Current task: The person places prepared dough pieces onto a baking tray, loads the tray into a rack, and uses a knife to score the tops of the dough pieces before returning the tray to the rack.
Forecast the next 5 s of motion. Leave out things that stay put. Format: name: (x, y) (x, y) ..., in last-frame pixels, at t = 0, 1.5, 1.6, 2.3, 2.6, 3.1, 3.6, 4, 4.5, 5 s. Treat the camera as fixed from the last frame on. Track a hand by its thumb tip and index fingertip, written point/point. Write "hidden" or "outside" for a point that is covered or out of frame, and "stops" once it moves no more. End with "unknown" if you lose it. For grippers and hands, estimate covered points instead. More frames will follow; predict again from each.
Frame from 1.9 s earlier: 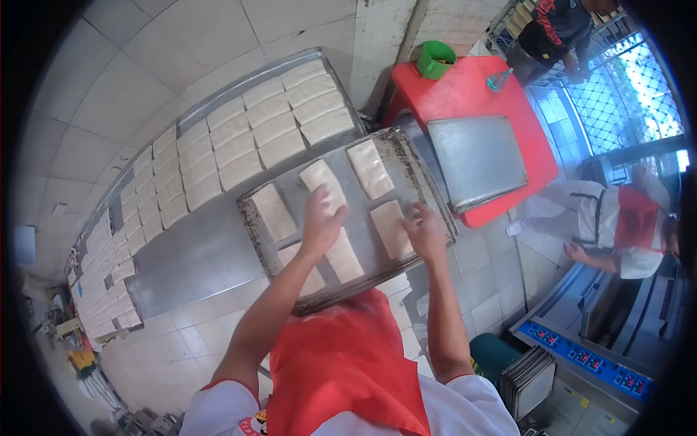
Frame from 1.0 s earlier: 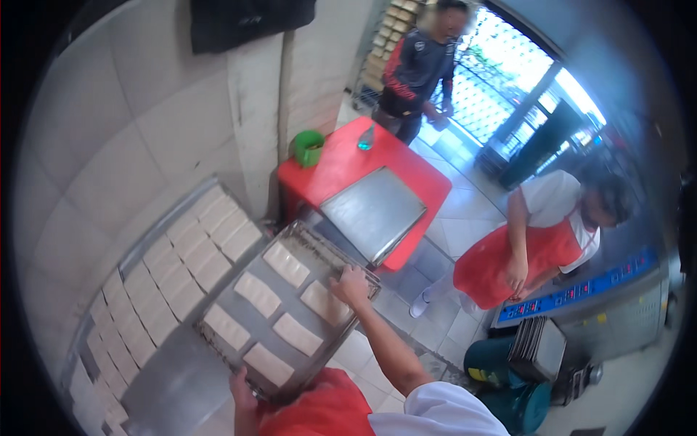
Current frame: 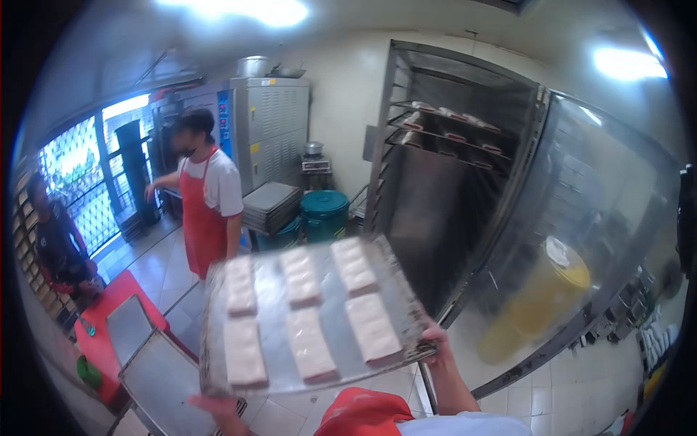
rectangular filled dough piece: hidden hidden hidden outside outside outside outside outside stops
rectangular filled dough piece: hidden hidden hidden outside outside outside (171, 407) (166, 416) stops
left hand: (188, 399)/(205, 362) (348, 236)/(329, 235) (326, 265)/(308, 269) outside outside outside outside (186, 428)/outside unknown
right hand: (426, 333)/(409, 302) (376, 224)/(362, 226) (354, 241)/(341, 245) outside outside outside (168, 413)/(165, 413) (165, 413)/(159, 414) outside outside

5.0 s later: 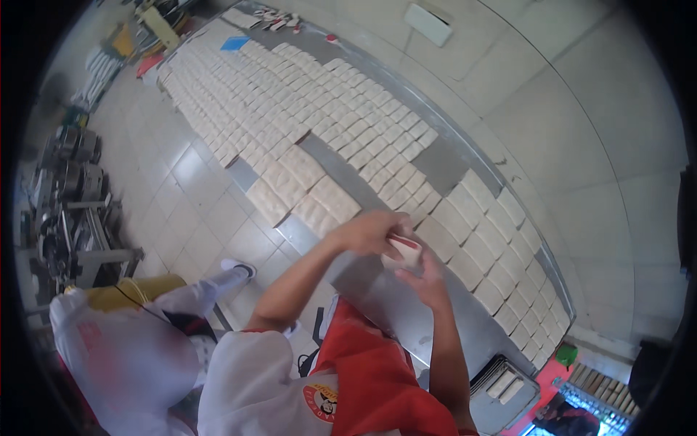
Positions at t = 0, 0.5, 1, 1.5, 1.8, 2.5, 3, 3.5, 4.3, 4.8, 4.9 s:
rectangular filled dough piece: (403, 253) (402, 308) (475, 381) (514, 397) (514, 392) (520, 400) stops
rectangular filled dough piece: (316, 216) (319, 221) (445, 334) (474, 410) stops
rectangular filled dough piece: (268, 203) (268, 203) hidden hidden hidden (267, 197) (330, 218) (413, 298) (489, 428) (493, 419) (494, 421)
rectangular filled dough piece: (284, 184) (284, 184) (284, 184) (284, 184) (284, 184) (284, 184) (271, 201) (267, 198) (471, 366) (487, 418) (490, 420)
left hand: (395, 249)/(398, 230) (319, 215)/(312, 213) (439, 336)/(448, 317) (471, 408)/(474, 403) (470, 410)/(473, 406) (264, 201)/(254, 209) (271, 202)/(259, 206) (257, 204)/(259, 199) (451, 357)/(459, 345) (481, 416)/(481, 405) (482, 417)/(487, 404)
right hand: (403, 272)/(414, 248) (415, 306)/(413, 288) (477, 389)/(484, 373) (518, 398)/(521, 394) (512, 394)/(518, 392) (432, 304)/(437, 291) (331, 221)/(338, 204) (419, 306)/(413, 289) (489, 427)/(493, 418) (492, 418)/(497, 415) (495, 418)/(501, 416)

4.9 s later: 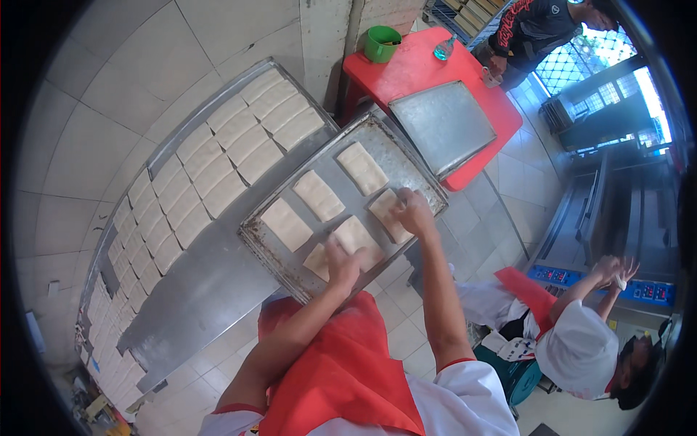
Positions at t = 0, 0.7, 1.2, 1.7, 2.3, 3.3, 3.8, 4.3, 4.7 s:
metal baking tray: (342, 210) (340, 214) (339, 215) (337, 210) (340, 215) (346, 345) outside hidden hidden
rectangular filled dough piece: (286, 223) (286, 223) (286, 223) (286, 223) (286, 223) (315, 263) hidden hidden hidden
rectangular filled dough piece: (319, 195) (319, 195) (319, 195) (319, 195) (319, 195) (359, 333) hidden hidden hidden
rectangular filled dough piece: (362, 168) (362, 168) (362, 168) (362, 168) (362, 168) (414, 361) hidden hidden hidden
rectangular filled dough piece: (320, 262) (320, 262) (320, 262) (320, 262) (320, 262) (263, 318) outside hidden hidden
rectangular filled dough piece: (392, 215) (394, 217) (394, 217) (393, 204) (400, 209) (359, 370) outside hidden hidden
rectangular filled dough piece: (358, 242) (354, 242) (354, 242) (354, 242) (354, 242) (304, 353) outside hidden hidden
left hand: (361, 245)/(343, 230) (311, 232)/(294, 217) (315, 293)/(301, 279) (396, 221)/(388, 214) (291, 289)/(286, 282) (264, 294)/(280, 281) outside unknown
right hand: (394, 206)/(401, 190) (417, 172)/(425, 164) (418, 169)/(430, 167) (394, 233)/(414, 210) (432, 183)/(444, 189) (376, 426)/(385, 415) outside unknown

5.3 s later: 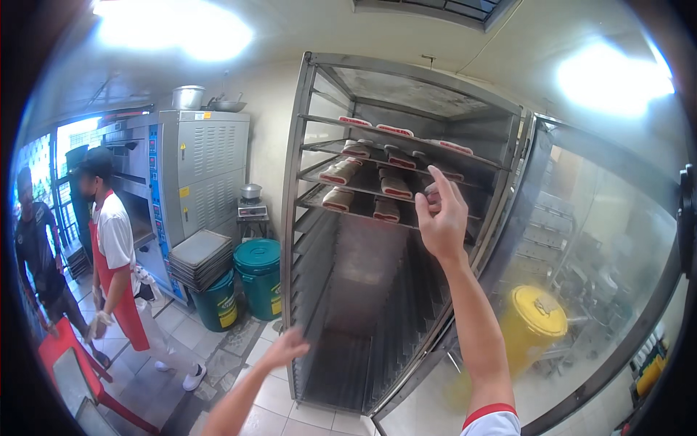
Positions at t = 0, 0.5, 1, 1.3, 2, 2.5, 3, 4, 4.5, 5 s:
left hand: (311, 354)/(302, 334) outside outside outside outside outside outside outside outside (556, 415)/(551, 415)
right hand: (426, 199)/(437, 170) (418, 204)/(436, 171) (393, 241)/(400, 201) (407, 249)/(424, 207) (386, 284)/(401, 243) (365, 306)/(370, 288) (320, 351)/(317, 339) unknown

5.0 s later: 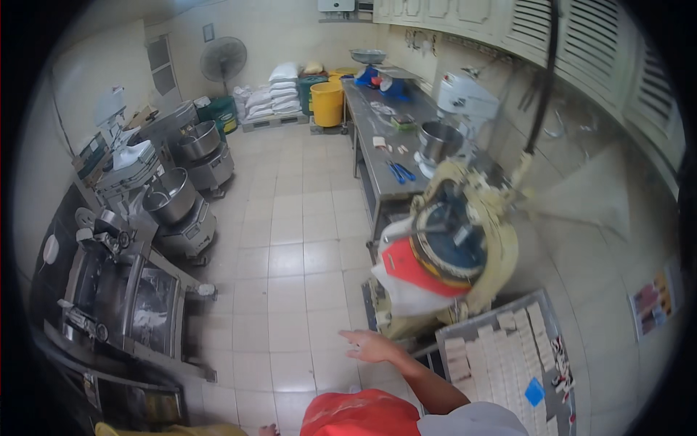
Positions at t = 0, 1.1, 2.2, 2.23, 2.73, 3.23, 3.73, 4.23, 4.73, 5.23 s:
left hand: (273, 421)/(271, 423) (293, 171)/(287, 171) (328, 119)/(325, 121) (329, 119)/(327, 121) (329, 131)/(326, 133) (329, 125)/(328, 128) (331, 124)/(331, 128) (335, 125)/(334, 127) stops
right hand: (345, 355)/(339, 333) (372, 131)/(383, 133) (388, 119)/(398, 121) (387, 119)/(397, 121) (393, 117)/(403, 120) (394, 116)/(403, 118) (394, 118)/(403, 122) (393, 120)/(401, 123) stops

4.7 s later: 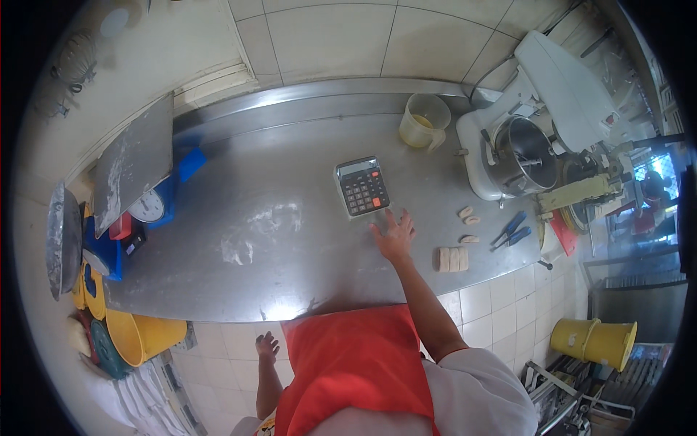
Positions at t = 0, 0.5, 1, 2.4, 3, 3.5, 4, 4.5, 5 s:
left hand: (268, 333)/(264, 332) (263, 332)/(258, 331) (270, 273)/(251, 258) (413, 239)/(399, 217) (369, 176)/(350, 169) (354, 173)/(334, 152) (392, 191)/(361, 170) (401, 198)/(364, 172) (409, 192)/(371, 168)
right hand: (374, 226)/(389, 209) (373, 226)/(390, 209) (385, 267)/(404, 255) (473, 318)/(481, 309) (476, 300)/(487, 293) (494, 303)/(503, 298) (658, 298)/(664, 302) (481, 337)/(480, 342) (494, 310)/(497, 312)

